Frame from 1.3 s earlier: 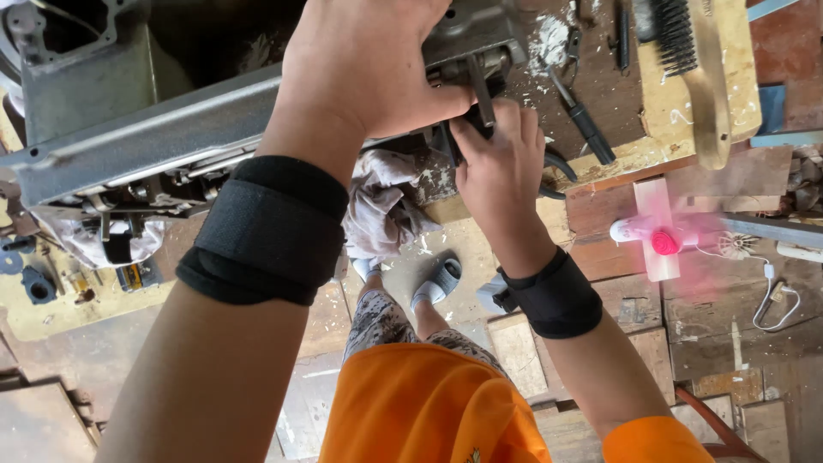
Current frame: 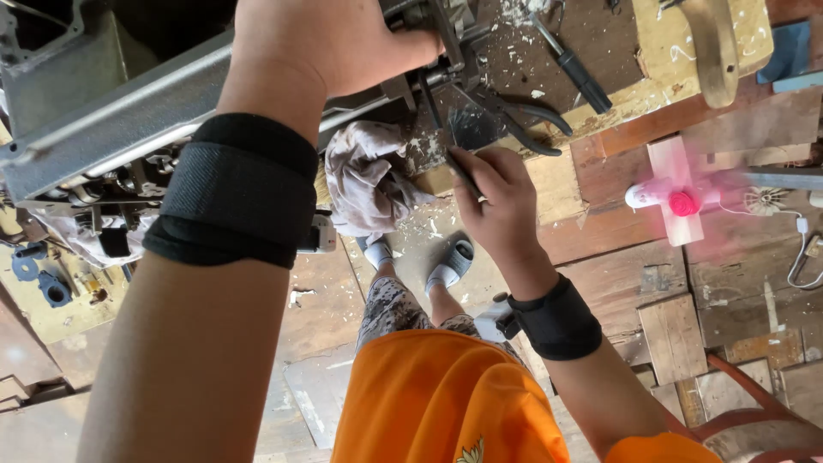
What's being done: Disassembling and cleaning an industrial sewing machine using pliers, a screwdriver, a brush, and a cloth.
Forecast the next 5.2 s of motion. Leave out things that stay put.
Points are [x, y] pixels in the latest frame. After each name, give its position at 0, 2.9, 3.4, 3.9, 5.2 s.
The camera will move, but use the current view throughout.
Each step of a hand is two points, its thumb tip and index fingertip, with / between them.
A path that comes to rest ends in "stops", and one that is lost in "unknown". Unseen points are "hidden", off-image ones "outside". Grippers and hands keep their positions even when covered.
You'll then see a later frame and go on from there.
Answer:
black-handled pliers: [505, 112] [505, 112] [484, 138] [505, 170] [506, 191]
right hand: [457, 170]/[453, 149] [431, 148]/[432, 159] [501, 148]/[506, 129] [519, 172]/[527, 172] [519, 185]/[512, 205]

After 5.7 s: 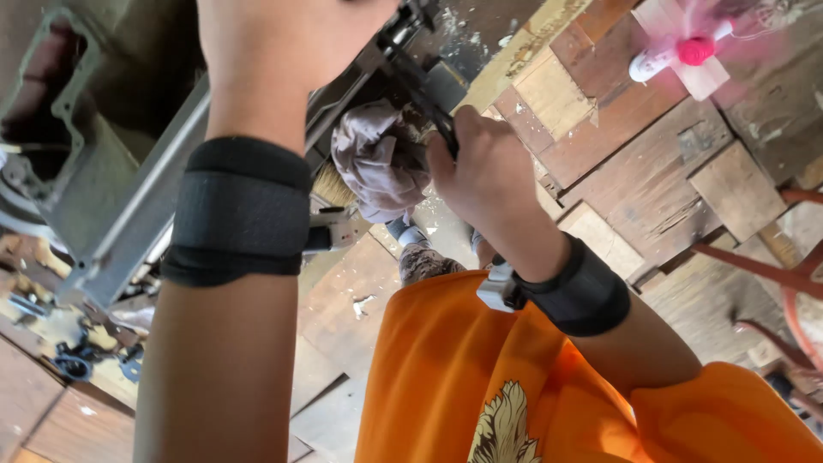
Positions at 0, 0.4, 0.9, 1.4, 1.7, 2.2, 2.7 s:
black-handled pliers: [431, 105] [438, 105] [429, 97] [447, 100] stops
right hand: [436, 137]/[462, 146] [437, 128]/[463, 132] [433, 124]/[455, 125] [449, 124]/[474, 125] [443, 129]/[468, 130] stops

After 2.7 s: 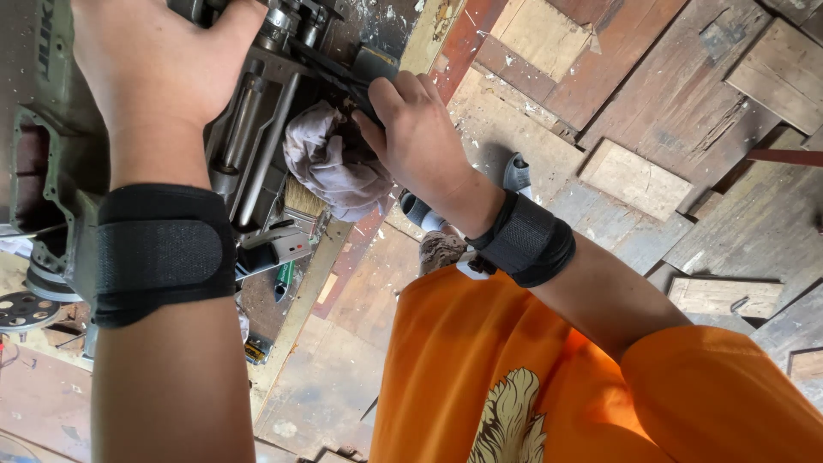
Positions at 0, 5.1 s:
black-handled pliers: [352, 87] [334, 58]
right hand: [363, 116]/[383, 108] [367, 29]/[378, 68]

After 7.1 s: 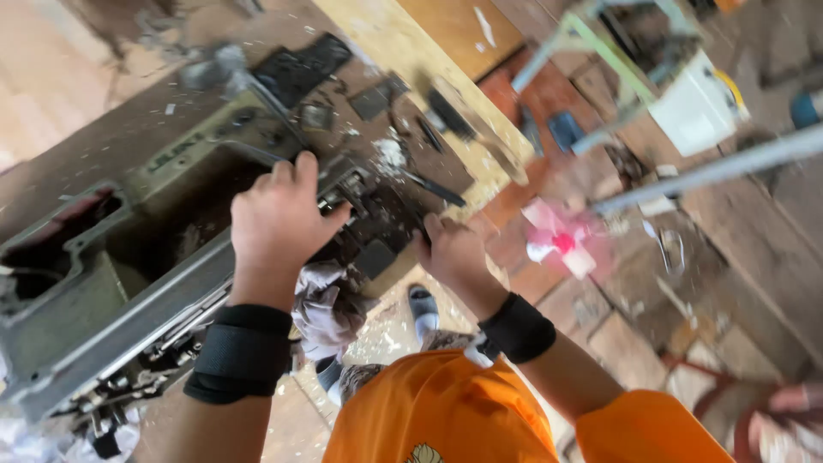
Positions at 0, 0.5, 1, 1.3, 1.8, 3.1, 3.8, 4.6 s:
black-handled pliers: [419, 226] [386, 201] [387, 214] [386, 196] stops
stained white cloth rag: [329, 306] [329, 306] [307, 310] [335, 314] [425, 210] [337, 140] [328, 125] [328, 125]
left hand: [340, 209]/[298, 172] [297, 340]/[279, 331] [307, 320]/[288, 310] [319, 325]/[303, 315] [318, 271]/[302, 258] [166, 224]/[163, 253] [171, 217]/[171, 246] [252, 263]/[248, 259]
right hand: [415, 233]/[429, 231] [395, 228]/[389, 200] [400, 235]/[393, 216] [395, 277]/[386, 250] [435, 224]/[420, 206] [328, 133]/[339, 134] [399, 160]/[411, 153] [400, 171]/[402, 163]

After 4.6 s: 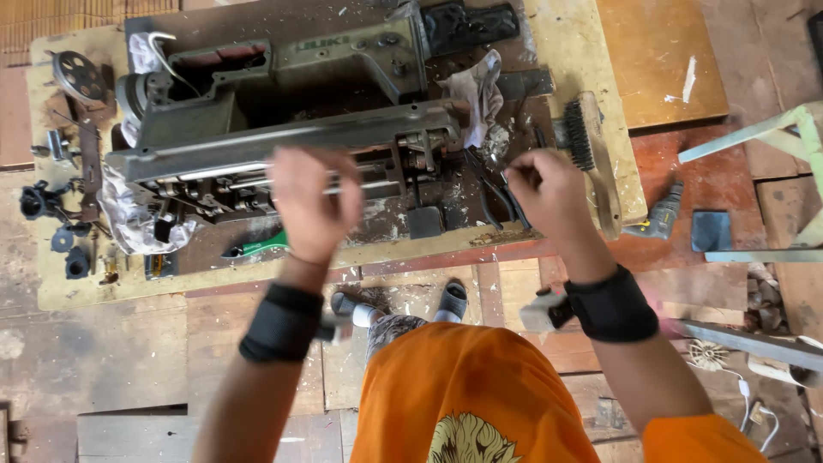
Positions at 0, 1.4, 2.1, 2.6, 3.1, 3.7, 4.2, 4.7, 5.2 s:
stained white cloth rag: [475, 98] hidden [427, 296] [485, 313] [457, 307] [469, 321] [473, 341] [464, 335] [472, 336]
left hand: [351, 172]/[349, 167] [313, 252]/[310, 245] [423, 284]/[420, 278] [401, 264]/[400, 267] [397, 264]/[402, 263] [429, 331]/[438, 318] [434, 332]/[432, 327] [435, 346]/[431, 340] [441, 350]/[423, 346]

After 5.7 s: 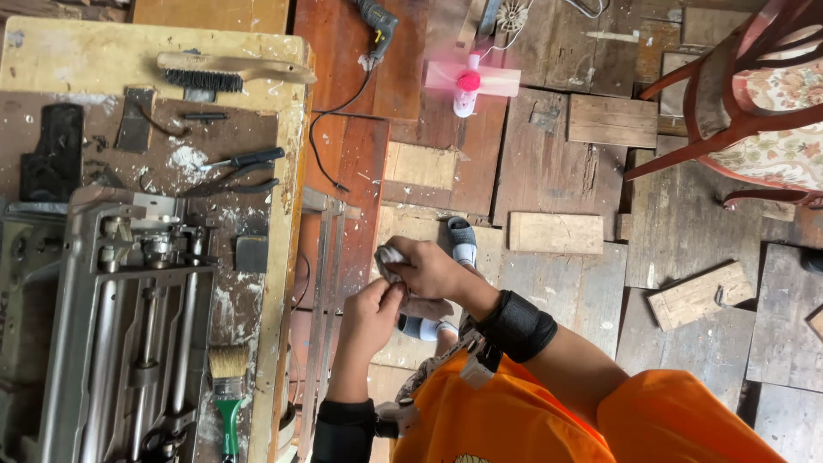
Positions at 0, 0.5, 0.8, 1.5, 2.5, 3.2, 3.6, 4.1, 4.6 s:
stained white cloth rag: [396, 268] [400, 261] [383, 255] [364, 330] [310, 221] [300, 251] [303, 246] [316, 266] [321, 268]
small bent metal part with a slot: hidden hidden [354, 305] hidden [276, 258] [286, 260] [287, 260] [295, 272] [296, 271]
left hand: [400, 287]/[399, 294] [396, 295]/[396, 300] [363, 306]/[364, 302] [354, 347]/[357, 342] [283, 272]/[284, 267] [289, 271]/[288, 264] [286, 274]/[278, 269] [280, 285]/[266, 281] [291, 280]/[276, 275]
right hand: [389, 271]/[387, 260] [391, 258]/[388, 244] [384, 243]/[385, 246] [358, 335]/[359, 329] [295, 206]/[290, 193] [281, 240]/[285, 236] [286, 247]/[296, 234] [305, 267]/[311, 253] [305, 266]/[313, 254]

